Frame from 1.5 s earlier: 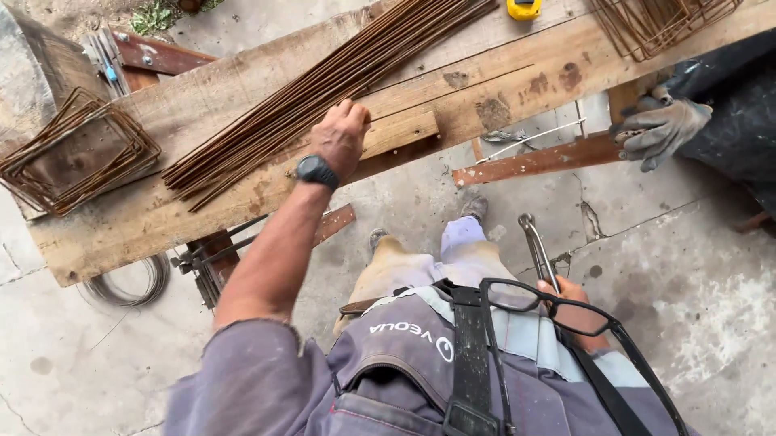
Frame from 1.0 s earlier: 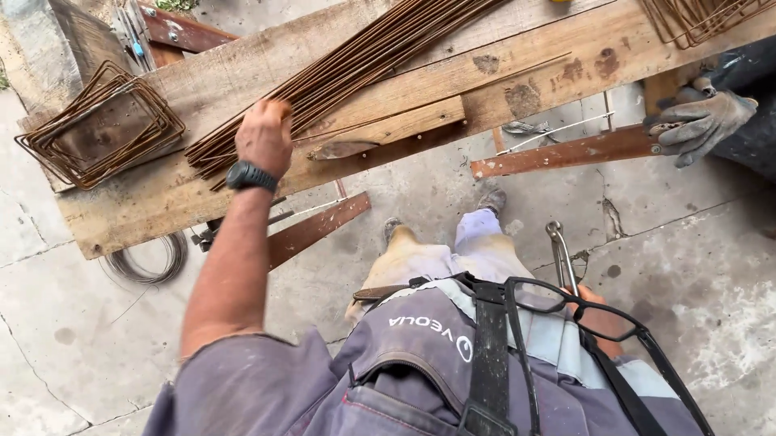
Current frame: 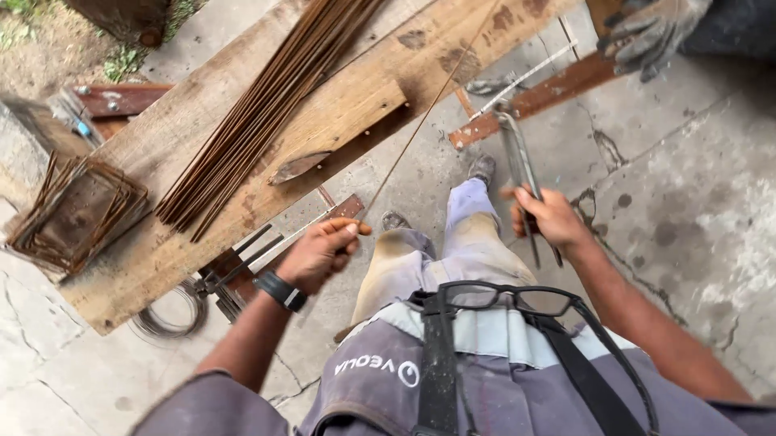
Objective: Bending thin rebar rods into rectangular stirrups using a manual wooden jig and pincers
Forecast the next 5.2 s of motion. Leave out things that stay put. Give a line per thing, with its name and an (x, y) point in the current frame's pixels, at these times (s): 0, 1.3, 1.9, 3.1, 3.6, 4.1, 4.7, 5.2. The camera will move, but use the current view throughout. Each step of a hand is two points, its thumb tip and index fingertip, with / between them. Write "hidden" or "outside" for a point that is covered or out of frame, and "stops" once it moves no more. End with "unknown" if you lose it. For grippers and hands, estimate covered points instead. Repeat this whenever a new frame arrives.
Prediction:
steel pincers: (524, 179) (478, 142) (482, 140) (493, 187) (500, 183) (522, 154) (500, 109) (492, 94)
thin rusty rebar rod: (406, 148) (391, 176) (398, 166) (323, 166) (314, 174) (318, 174) (316, 192) (304, 197)
left hand: (357, 228)/(367, 230) (354, 229)/(361, 233) (356, 232)/(361, 243) (215, 245)/(213, 250) (197, 246)/(191, 251) (287, 202)/(276, 195) (277, 212)/(261, 211) (269, 210)/(261, 218)
right hand: (516, 189)/(507, 198) (471, 158)/(472, 155) (476, 158)/(473, 155) (494, 199)/(488, 185) (500, 193)/(492, 178) (528, 160)/(515, 150) (504, 108)/(486, 118) (499, 90)/(504, 117)

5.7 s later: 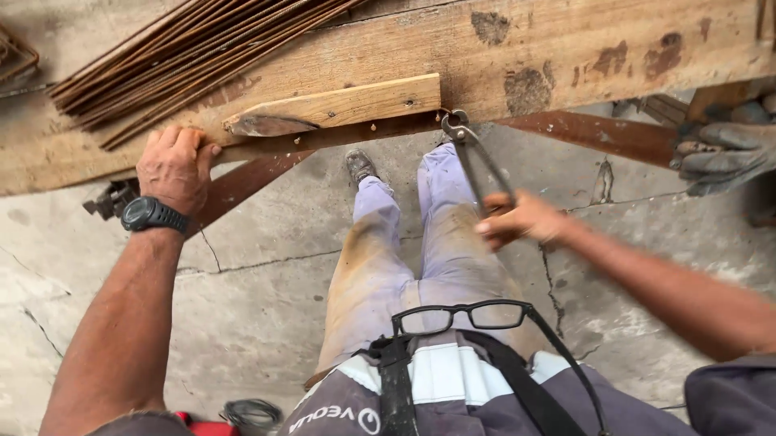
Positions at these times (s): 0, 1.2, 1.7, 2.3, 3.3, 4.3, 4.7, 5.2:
steel pincers: (483, 176) (477, 199) (508, 149) (602, 88) (611, 60) (597, 57) (529, 153) (538, 166)
thin rusty rebar rod: (267, 137) (150, 93) (394, 160) (481, 131) (543, 107) (532, 100) (535, 97) (521, 100)
left hand: (214, 143)/(200, 148) (134, 124)/(146, 115) (360, 181)/(352, 155) (276, 143)/(278, 160) (299, 137)/(299, 150) (297, 141)/(303, 154) (297, 135)/(315, 156) (293, 139)/(315, 156)
right hand: (479, 231)/(480, 204) (467, 224)/(451, 213) (482, 196)/(497, 198) (585, 128)/(607, 130) (593, 98)/(610, 93) (580, 86)/(601, 96) (529, 168)/(533, 187) (536, 171)/(524, 174)

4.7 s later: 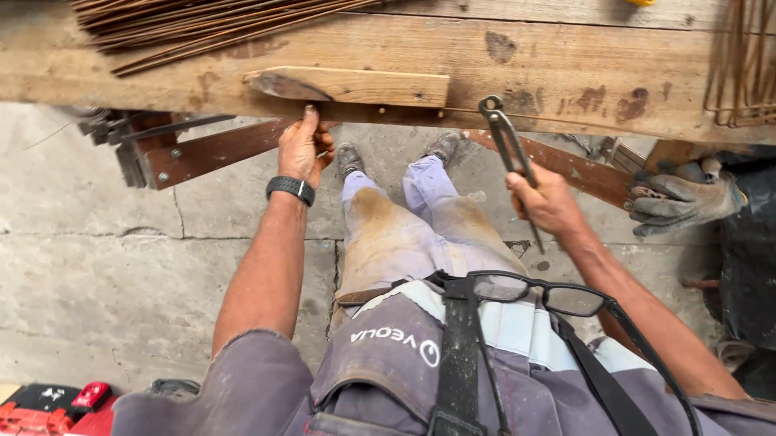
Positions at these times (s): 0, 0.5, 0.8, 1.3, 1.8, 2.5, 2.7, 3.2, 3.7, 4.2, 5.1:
steel pincers: (514, 163) (520, 175) (520, 161) (520, 155) (444, 189) (404, 181) (403, 182) (455, 214) (468, 214) (515, 191) (502, 88)
thin rusty rebar rod: (527, 117) (516, 117) (510, 117) (505, 120) (453, 145) (434, 159) (434, 159) (440, 163) (440, 165) (470, 141) (440, 111)
left hand: (312, 105)/(323, 128) (308, 107)/(324, 128) (308, 109)/(321, 131) (309, 110)/(321, 132) (312, 107)/(325, 130) (312, 104)/(327, 130) (312, 104)/(328, 129) (314, 103)/(329, 128) (311, 110)/(324, 129) (304, 122)/(307, 132) (386, 215)/(387, 216)
right hand: (512, 177)/(512, 194) (518, 178)/(506, 181) (517, 160)/(504, 169) (522, 163)/(535, 193) (414, 222)/(420, 225) (368, 194)/(370, 196) (366, 192)/(368, 193) (436, 229)/(427, 223) (439, 230)/(447, 227) (476, 236)/(485, 227) (511, 125)/(520, 119)

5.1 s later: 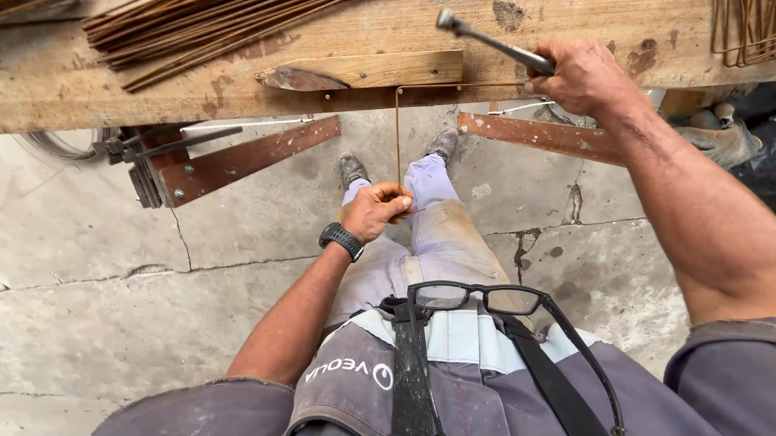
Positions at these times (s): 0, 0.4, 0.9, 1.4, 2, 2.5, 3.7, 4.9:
steel pincers: (515, 53) (540, 45) (534, 52) (559, 73) (548, 125) (546, 116) (453, 167) (432, 159)
thin rusty rebar rod: (455, 86) (456, 85) (454, 88) (456, 85) (449, 89) (447, 94) (434, 139) (432, 142)
left hand: (410, 200)/(411, 201) (408, 195)/(410, 198) (395, 99)/(415, 126) (397, 92)/(412, 120) (397, 92)/(408, 120) (395, 96)/(406, 122) (398, 90)/(408, 122) (402, 88)/(407, 130)
right hand: (528, 89)/(537, 82) (524, 85)/(536, 72) (519, 84)/(539, 72) (558, 109)/(567, 108) (561, 134)/(539, 141) (564, 122)/(539, 134) (425, 230)/(427, 225) (400, 212)/(387, 195)

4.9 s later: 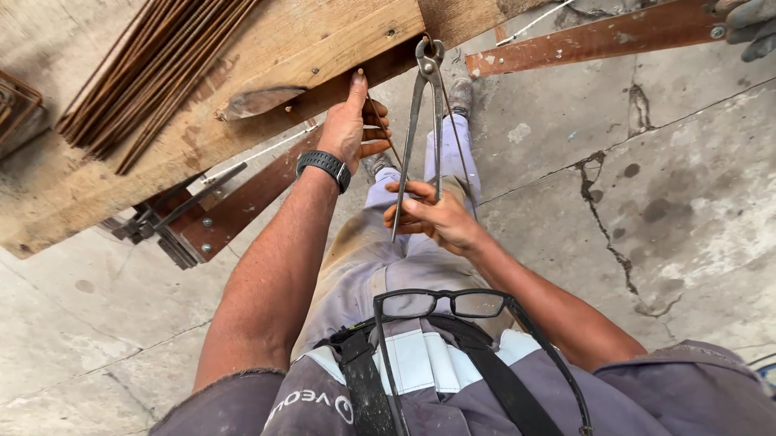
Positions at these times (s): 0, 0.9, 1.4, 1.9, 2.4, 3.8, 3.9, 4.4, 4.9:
steel pincers: (422, 133) (500, 123) (527, 87) outside outside (530, 42) (527, 41) (465, 124) (422, 129)
thin rusty rebar rod: (415, 115) (421, 119) (425, 106) (372, 117) (372, 104) (378, 106) (379, 106) (376, 104) (375, 97)
left hand: (356, 70)/(384, 113) (354, 73)/(385, 121) (363, 73)/(380, 103) (275, 123)/(304, 148) (288, 119)/(320, 144) (287, 114)/(320, 142) (285, 116)/(318, 143) (283, 108)/(319, 142) (282, 102)/(318, 138)
right hand: (404, 204)/(389, 189) (483, 172)/(489, 176) (505, 184)/(503, 188) (497, 55)/(501, 49) (462, 17)/(476, 2) (585, 40)/(602, 78) (584, 71)/(618, 69) (469, 205)/(465, 192) (393, 204)/(398, 196)

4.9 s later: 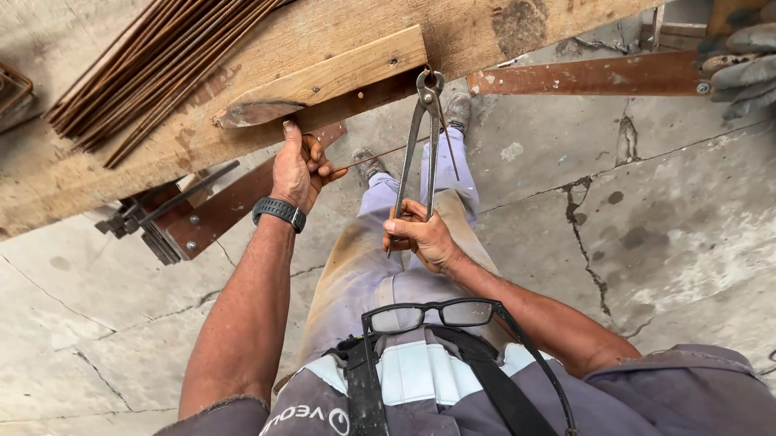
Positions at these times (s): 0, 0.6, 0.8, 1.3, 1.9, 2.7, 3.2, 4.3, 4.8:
steel pincers: (418, 155) (407, 153) (415, 154) (469, 170) (493, 53) (427, 26) (428, 18) (542, 51) (532, 91)
thin rusty rebar rod: (376, 121) (372, 127) (376, 124) (378, 124) (364, 115) (415, 143) stops
left hand: (284, 118)/(317, 156) (284, 121)/(318, 154) (281, 121)/(318, 153) (284, 122)/(325, 144) (284, 144)/(296, 144) (371, 113)/(396, 131) (366, 108)/(387, 127) (363, 103)/(389, 119) (360, 109)/(386, 128)
right hand: (384, 225)/(390, 217) (367, 218)/(373, 213) (380, 220)/(385, 212) (462, 232)/(453, 200) (455, 130)/(466, 114) (472, 71)/(470, 60) (455, 63)/(469, 46) (588, 89)/(568, 77) (584, 99)/(553, 113)

